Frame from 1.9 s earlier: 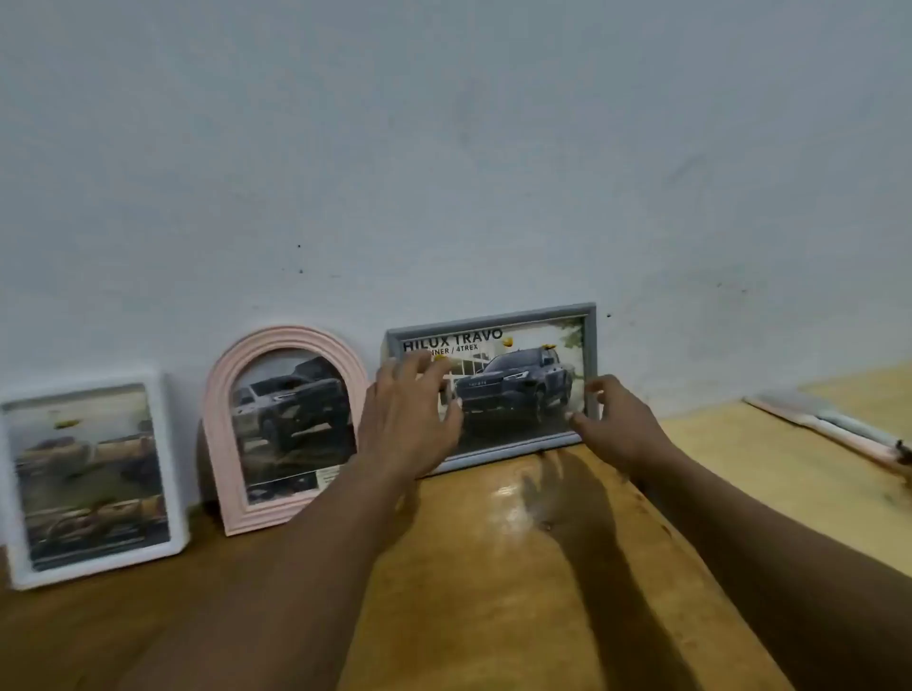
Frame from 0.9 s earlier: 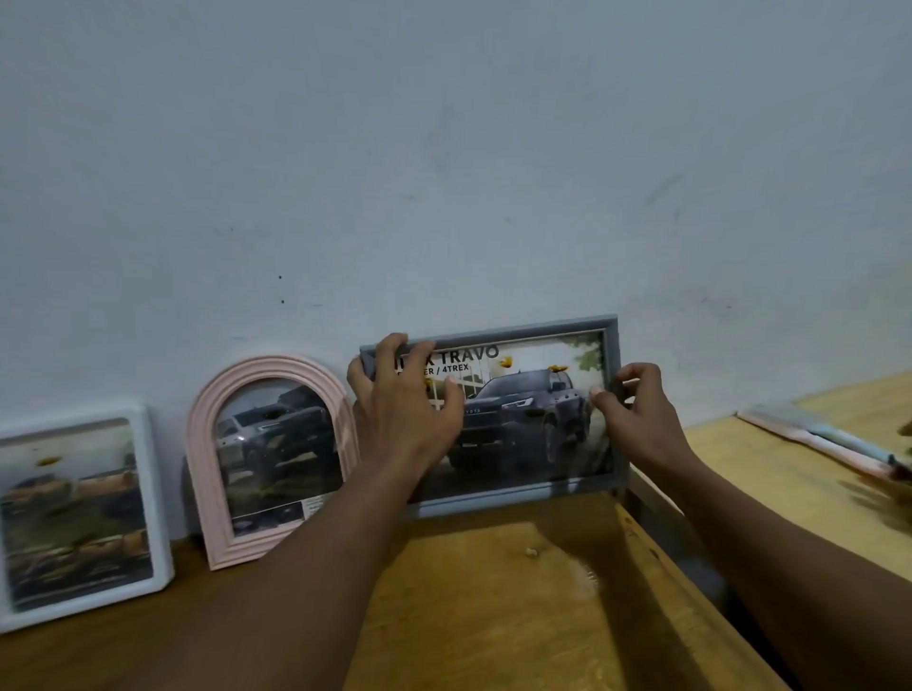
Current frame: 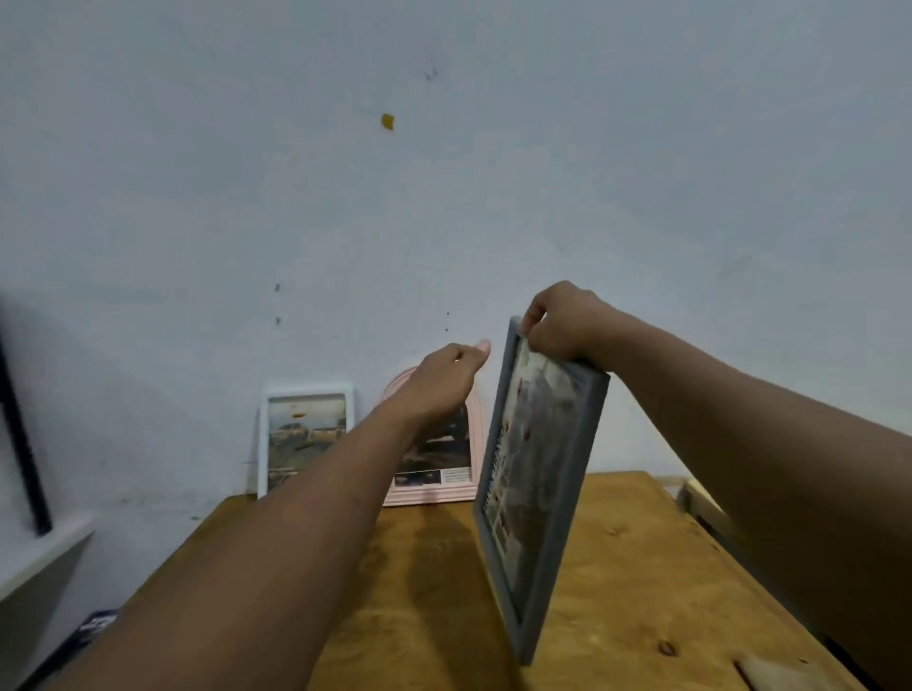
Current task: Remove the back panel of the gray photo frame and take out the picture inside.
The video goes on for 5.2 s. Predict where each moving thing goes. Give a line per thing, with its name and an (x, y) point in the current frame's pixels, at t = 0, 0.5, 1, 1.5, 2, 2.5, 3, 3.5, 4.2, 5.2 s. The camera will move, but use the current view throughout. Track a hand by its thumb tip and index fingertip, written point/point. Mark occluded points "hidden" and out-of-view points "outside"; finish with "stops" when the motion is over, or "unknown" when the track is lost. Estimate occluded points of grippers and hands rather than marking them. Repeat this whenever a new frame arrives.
gray photo frame: (534, 484) (475, 495) (416, 553) (444, 615) (510, 614) (504, 573) (498, 558) stops
brown back panel: hidden hidden (434, 520) (454, 583) (517, 601) (514, 564) (509, 554) (512, 548) (510, 549) (468, 468)
Hilux double cab picture: (530, 477) (466, 489) (398, 552) (335, 611) (377, 662) (395, 626) (495, 559) stops
left hand: (486, 337)/(478, 347) (433, 316)/(442, 335) (367, 393)/(372, 378) (353, 525)/(358, 505) (394, 540)/(398, 537) (386, 508)/(403, 520) (366, 490)/(387, 502) (380, 502)/(395, 501) (375, 495)/(402, 505) (414, 437)/(417, 451)
right hand: (531, 325)/(528, 327) (461, 357)/(457, 371) (429, 429)/(430, 440) (403, 558)/(428, 526) (379, 647)/(419, 564) (395, 601)/(430, 559) (399, 562)/(437, 547) (402, 553)/(436, 552) (407, 550)/(430, 512) (437, 479)/(451, 467)

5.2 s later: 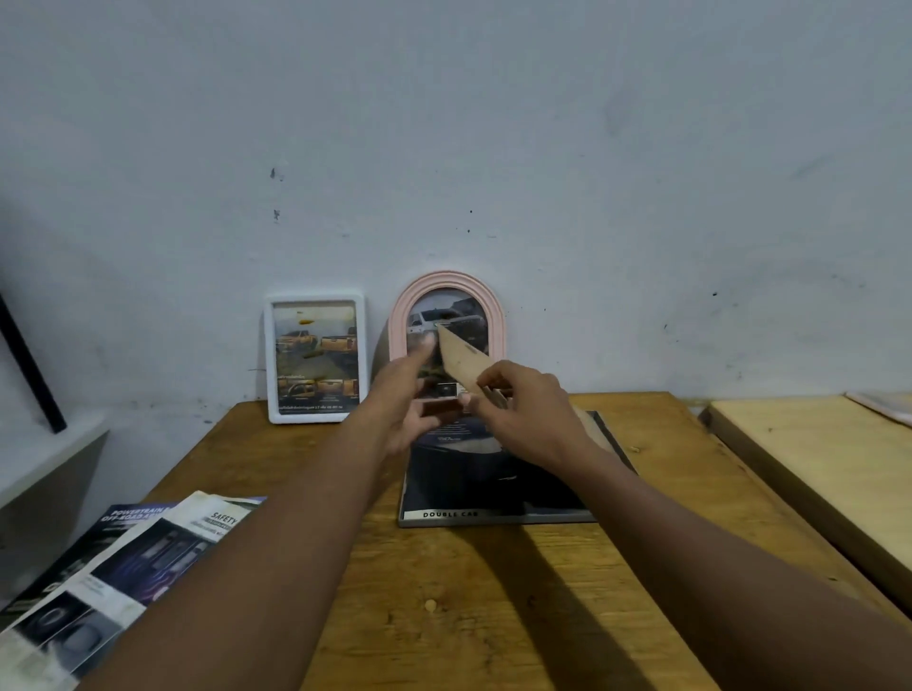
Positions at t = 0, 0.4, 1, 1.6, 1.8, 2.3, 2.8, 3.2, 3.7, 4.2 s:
brown back panel: (492, 382) (508, 364) (535, 591) (540, 638) (507, 625) stops
Hilux double cab picture: (506, 473) (506, 473) (506, 473) (506, 473) (506, 473) (475, 478) (459, 474) (502, 421) (698, 460) (685, 467)
left hand: (435, 347)/(437, 362) (409, 361)/(390, 325) (398, 588)/(381, 491) (432, 573)/(406, 516) (442, 509)/(425, 458) (397, 485)/(385, 454) (387, 479)/(373, 461) (443, 455)/(432, 420) (661, 495)/(651, 470) (642, 487)/(629, 469)
right hand: (462, 391)/(475, 380) (569, 370)/(597, 361) (646, 565)/(660, 529) (612, 548)/(626, 523) (600, 496)/(619, 468) (535, 485)/(567, 463) (529, 469)/(536, 435) (578, 390)/(580, 366) (767, 425)/(767, 405) (677, 473)/(680, 453)

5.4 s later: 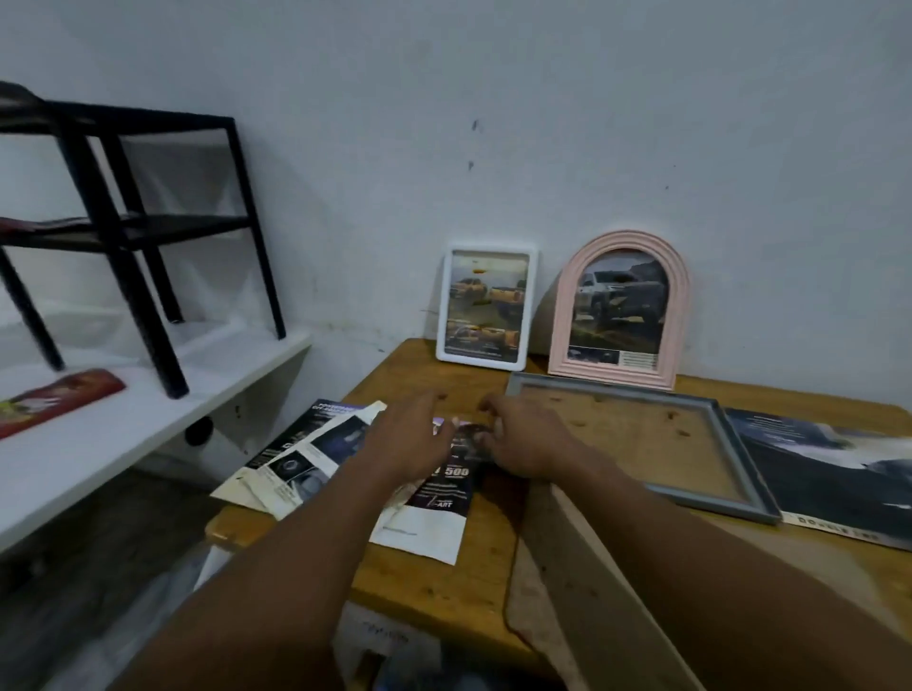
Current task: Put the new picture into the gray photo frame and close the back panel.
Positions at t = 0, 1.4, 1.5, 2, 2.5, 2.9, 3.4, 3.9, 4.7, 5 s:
brown back panel: (627, 591) (627, 591) (627, 591) (627, 591) (627, 591) (627, 591) (627, 591) (627, 591) (627, 591) (673, 598)
purple truck and car interior picture: (420, 484) (621, 428) (634, 430) (616, 435) (606, 433) (605, 432) (611, 430) (611, 429) (623, 444) (623, 444)
left hand: (456, 416)/(442, 388) (547, 430)/(536, 387) (562, 430)/(557, 397) (541, 419)/(536, 410) (540, 423)/(532, 408) (560, 427)/(548, 406) (594, 465)/(561, 411) (595, 457)/(566, 408) (586, 492)/(549, 436) (601, 552)/(572, 471)
right hand: (476, 433)/(478, 402) (688, 381)/(683, 336) (707, 395)/(705, 346) (675, 412)/(693, 391) (648, 432)/(664, 421) (637, 448)/(655, 439) (634, 469)/(647, 440) (629, 467)/(645, 431) (774, 541)/(804, 507) (787, 585)/(820, 545)

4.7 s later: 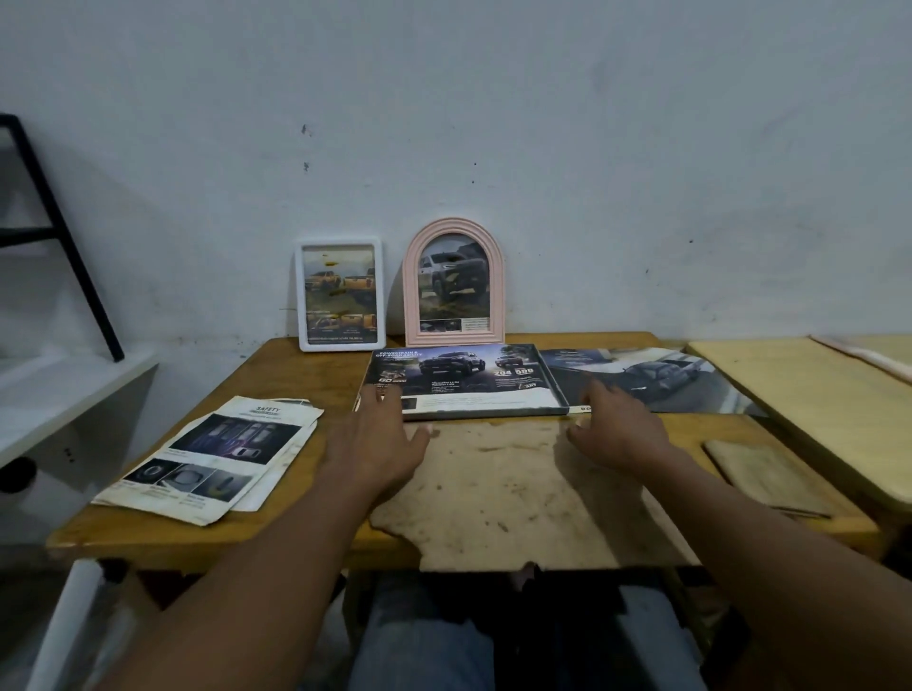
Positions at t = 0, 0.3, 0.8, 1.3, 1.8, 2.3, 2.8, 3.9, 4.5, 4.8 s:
brown back panel: (520, 492) (510, 495) (485, 441) (457, 345) (451, 370) (458, 386) (467, 388) (477, 399) stops
left hand: (432, 420)/(400, 385) (445, 459)/(419, 406) (426, 424)/(413, 403) (419, 344)/(405, 325) (417, 365)/(404, 352) (426, 377)/(415, 371) (430, 374)/(421, 367) (444, 367)/(429, 349) (461, 379)/(455, 346) (468, 378)/(456, 345)
right hand: (565, 425)/(583, 398) (571, 449)/(590, 419) (550, 404)/(551, 399) (505, 335)/(507, 331) (494, 360)/(496, 356) (501, 372)/(511, 361) (520, 365)/(535, 357) (515, 370)/(525, 352) (505, 372)/(505, 340) (503, 373)/(503, 348)

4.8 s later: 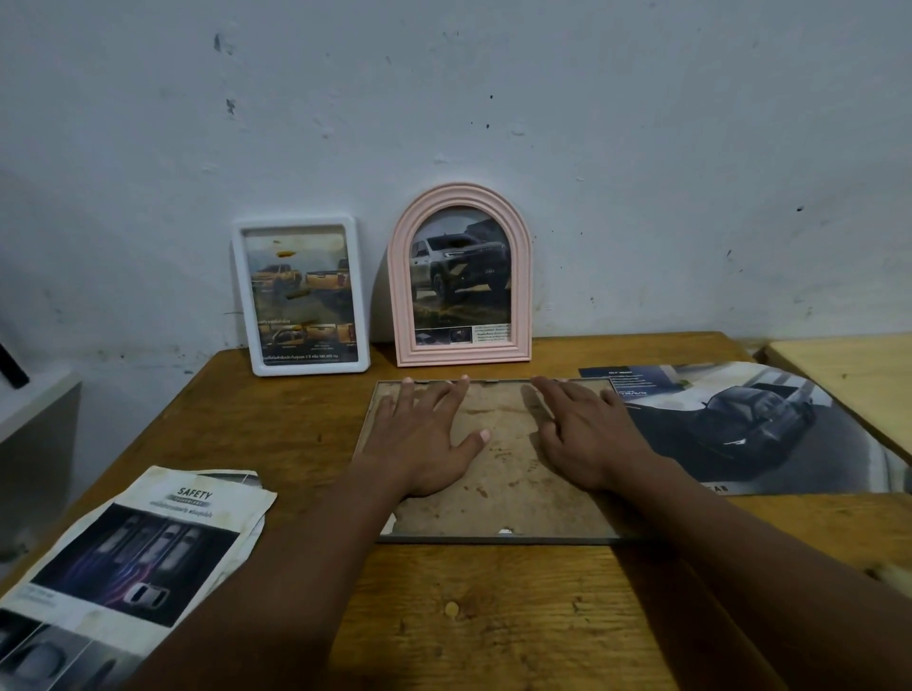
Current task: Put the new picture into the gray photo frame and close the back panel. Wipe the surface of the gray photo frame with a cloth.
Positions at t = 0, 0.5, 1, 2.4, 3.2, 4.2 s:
gray photo frame: (502, 460) (502, 460) (502, 460) (494, 337) (453, 423) (459, 461)
brown back panel: (502, 456) (500, 454) (504, 452) (509, 340) hidden hidden
purple truck and car interior picture: (388, 526) (388, 526) (388, 526) hidden (453, 427) (458, 462)
left hand: (485, 427)/(466, 371) (489, 430)/(453, 367) (506, 444)/(472, 391) outside/(484, 42) (323, 401)/(329, 360) (837, 586)/(792, 482)
right hand: (534, 419)/(532, 375) (548, 418)/(560, 384) (604, 410)/(617, 391) (564, 9)/(541, 55) (543, 440)/(561, 408) (873, 558)/(860, 510)

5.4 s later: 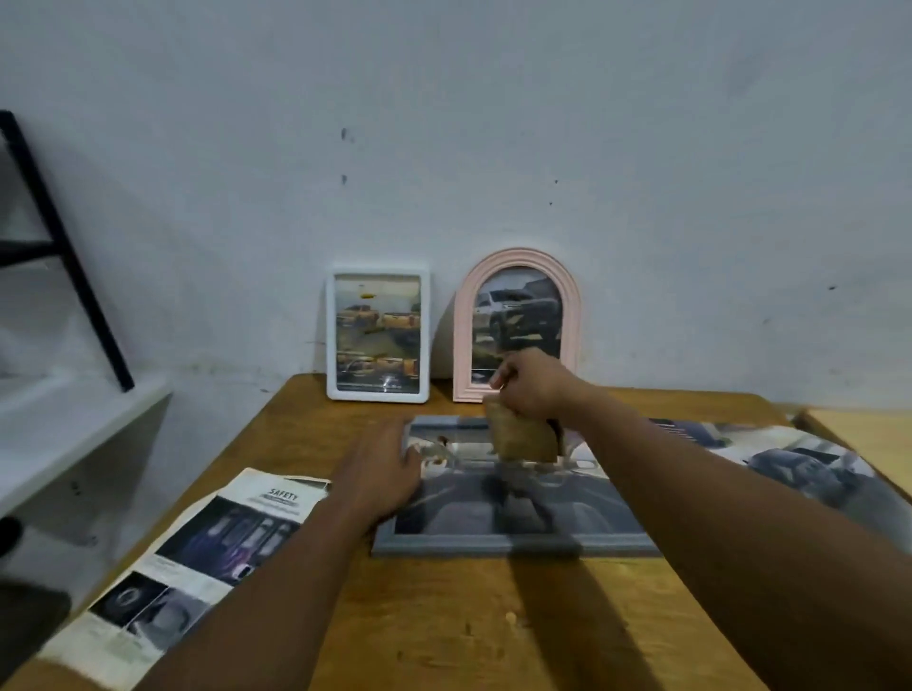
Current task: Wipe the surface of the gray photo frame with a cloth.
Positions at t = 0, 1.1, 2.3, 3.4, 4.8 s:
folded tan cloth: (522, 430) (439, 447) (582, 439) (484, 469) (605, 501)
left hand: (419, 446)/(414, 410) (415, 450)/(405, 397) (427, 447)/(428, 398) (439, 453)/(449, 400) (450, 445)/(436, 412)
right hand: (502, 396)/(494, 392) (440, 457)/(432, 430) (557, 456)/(585, 468) (502, 505)/(478, 467) (643, 538)/(602, 521)

